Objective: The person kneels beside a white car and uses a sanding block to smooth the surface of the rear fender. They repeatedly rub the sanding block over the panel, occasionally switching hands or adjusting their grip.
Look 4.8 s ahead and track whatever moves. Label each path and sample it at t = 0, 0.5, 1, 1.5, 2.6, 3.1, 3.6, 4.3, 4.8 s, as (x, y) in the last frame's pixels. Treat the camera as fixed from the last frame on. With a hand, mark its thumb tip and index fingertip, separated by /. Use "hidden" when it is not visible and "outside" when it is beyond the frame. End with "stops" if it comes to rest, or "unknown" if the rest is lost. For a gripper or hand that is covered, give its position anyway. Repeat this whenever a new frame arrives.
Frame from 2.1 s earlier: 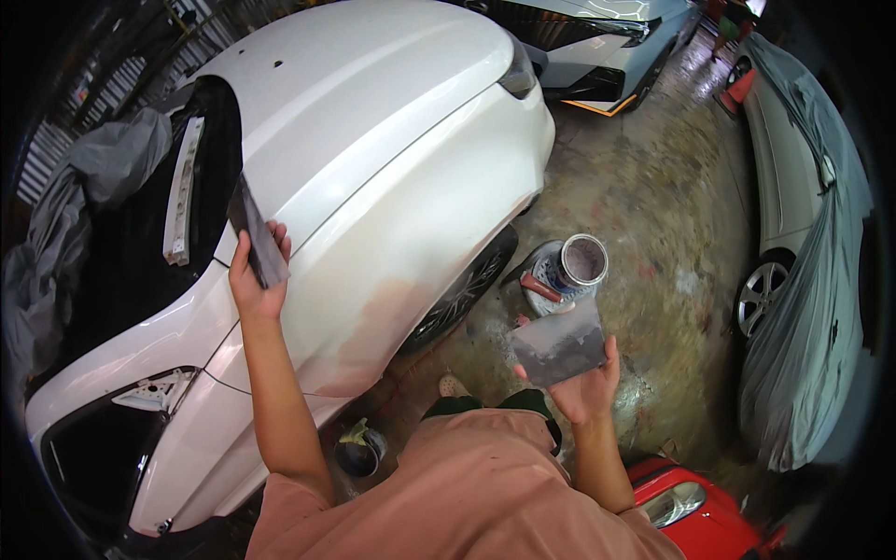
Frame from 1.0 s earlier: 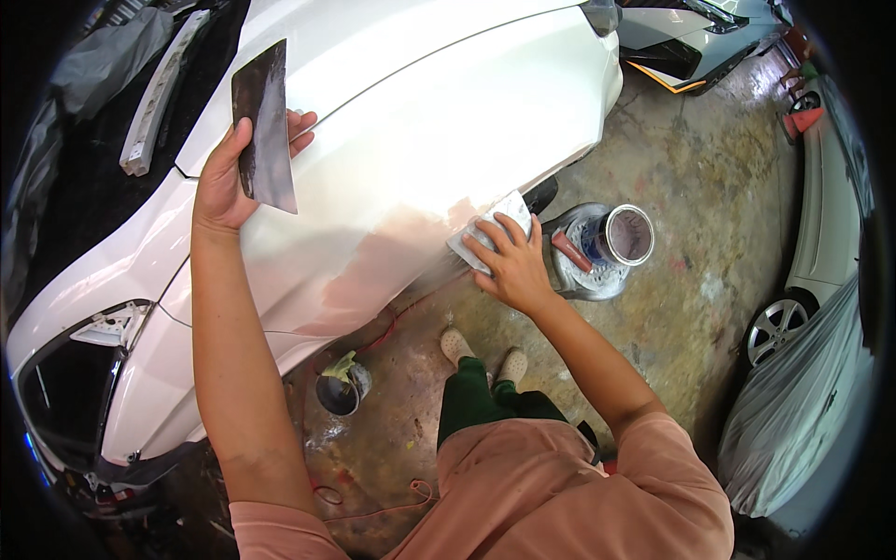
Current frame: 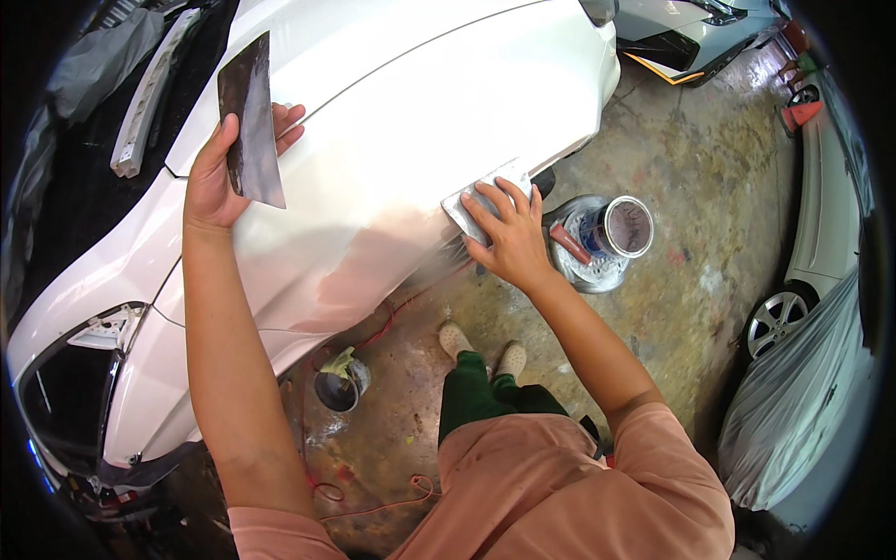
dark metal putty spreader: (251, 122) (247, 121) (248, 119) (249, 122) (255, 117) (390, 188) (578, 366) (606, 306) (462, 280)
light gray putty spreader: (486, 202) (497, 196) (510, 200) (520, 202) (531, 265) (643, 374) (635, 422) (633, 347) (637, 290)
left hand: (226, 117)/(267, 100) (225, 119)/(264, 104) (222, 118)/(266, 103) (220, 119)/(265, 103) (231, 116)/(272, 101) (365, 188)/(385, 185) (576, 382)/(571, 352) (601, 308)/(573, 301) (451, 311)/(441, 271)
right hand: (474, 241)/(468, 201) (487, 237)/(481, 196) (496, 239)/(496, 198) (505, 240)/(506, 200) (517, 304)/(515, 268) (643, 396)/(643, 354) (612, 466)/(621, 435) (612, 395)/(621, 344) (592, 260)/(578, 223)

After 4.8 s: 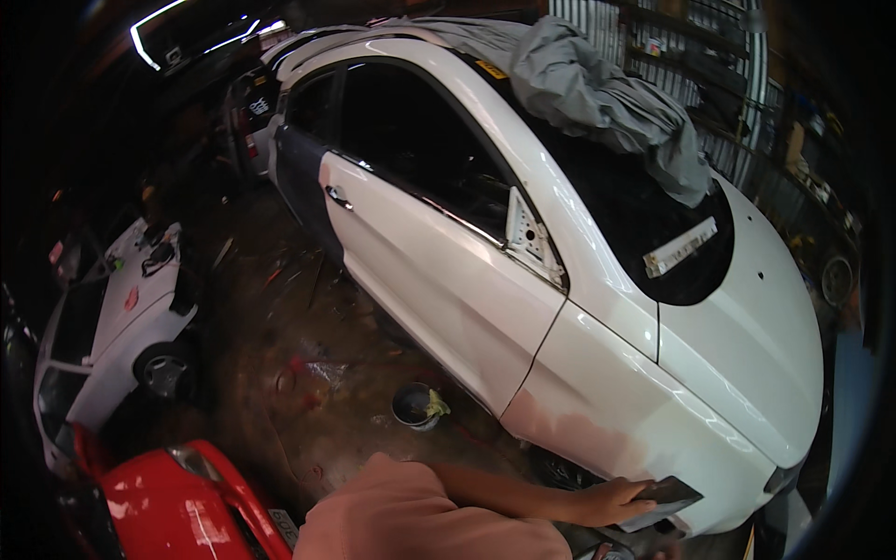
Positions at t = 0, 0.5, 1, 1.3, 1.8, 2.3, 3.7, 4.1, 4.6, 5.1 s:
dark metal putty spreader: (661, 501) (620, 471) (662, 316) (714, 314) (712, 326) (710, 333) (711, 328) (712, 331) (711, 329) (706, 322)
light gray putty spreader: outside outside (694, 550) outside (660, 537) (661, 511) (664, 517) (657, 520) (671, 513) (668, 520)
left hand: (652, 503)/(656, 492) (615, 476)/(616, 442) (656, 312)/(665, 313) (712, 315)/(722, 309) (708, 318)/(717, 326) (708, 320)/(718, 328) (706, 320)/(715, 326) (708, 321)/(717, 329) (706, 320)/(714, 329) (701, 312)/(709, 322)
right hand: (654, 554)/(663, 541) (740, 535)/(742, 509) outside/(714, 538) outside (637, 545)/(668, 529) (635, 518)/(662, 501) (640, 524)/(665, 508) (633, 525)/(658, 511) (647, 520)/(673, 504) (641, 530)/(667, 514)

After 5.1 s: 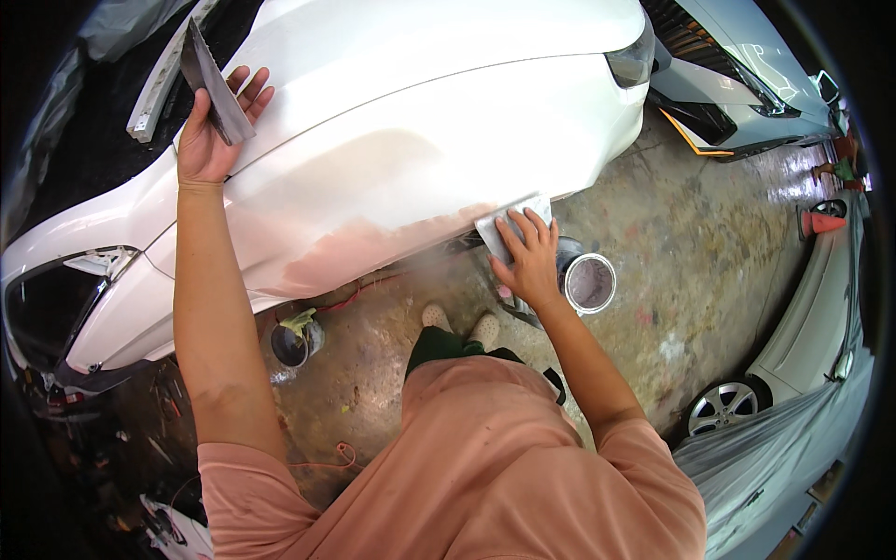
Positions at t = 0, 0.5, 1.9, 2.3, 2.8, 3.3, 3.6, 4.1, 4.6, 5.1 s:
dark metal putty spreader: (214, 84) (215, 85) (211, 86) (212, 87) (211, 85) (215, 84) (217, 82) (218, 72) (414, 409) (373, 495)
light gray putty spreader: (514, 225) (514, 232) (509, 234) (507, 254) (461, 258) (462, 305) (492, 311) (539, 345) (480, 397) (406, 490)
left hand: (189, 97)/(222, 75) (192, 96)/(221, 74) (189, 97)/(218, 76) (187, 97)/(220, 75) (187, 96)/(216, 75) (192, 93)/(220, 72) (195, 92)/(219, 70) (199, 79)/(225, 57) (405, 416)/(407, 399) (370, 500)/(366, 486)
right hand: (497, 261)/(501, 224) (498, 263)/(501, 227) (486, 262)/(493, 231) (486, 280)/(494, 250) (460, 277)/(495, 226) (467, 325)/(476, 301) (501, 328)/(510, 329) (588, 336)/(545, 312) (489, 420)/(484, 396) (433, 498)/(399, 503)

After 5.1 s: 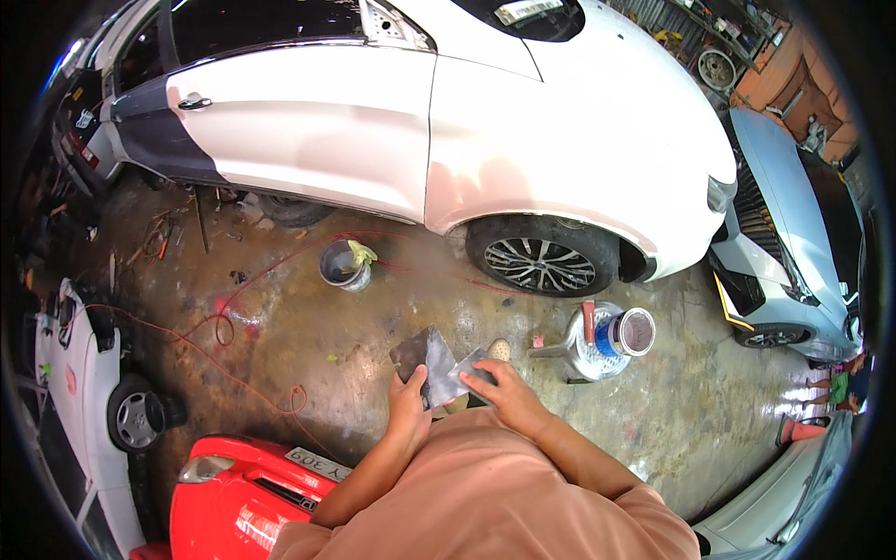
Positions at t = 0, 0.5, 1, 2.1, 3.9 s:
dark metal putty spreader: (428, 367) (427, 386) (419, 379) (432, 376) (383, 361)
light gray putty spreader: (475, 372) (494, 364) (487, 404) (505, 349) (445, 445)
left hand: (425, 367)/(424, 356) (418, 384)/(416, 369) (413, 381)/(415, 364) (426, 366)/(433, 338) (342, 320)/(384, 341)
right hand: (487, 402)/(461, 382) (496, 341)/(498, 325) (482, 385)/(489, 365) (516, 343)/(521, 323) (454, 426)/(450, 404)

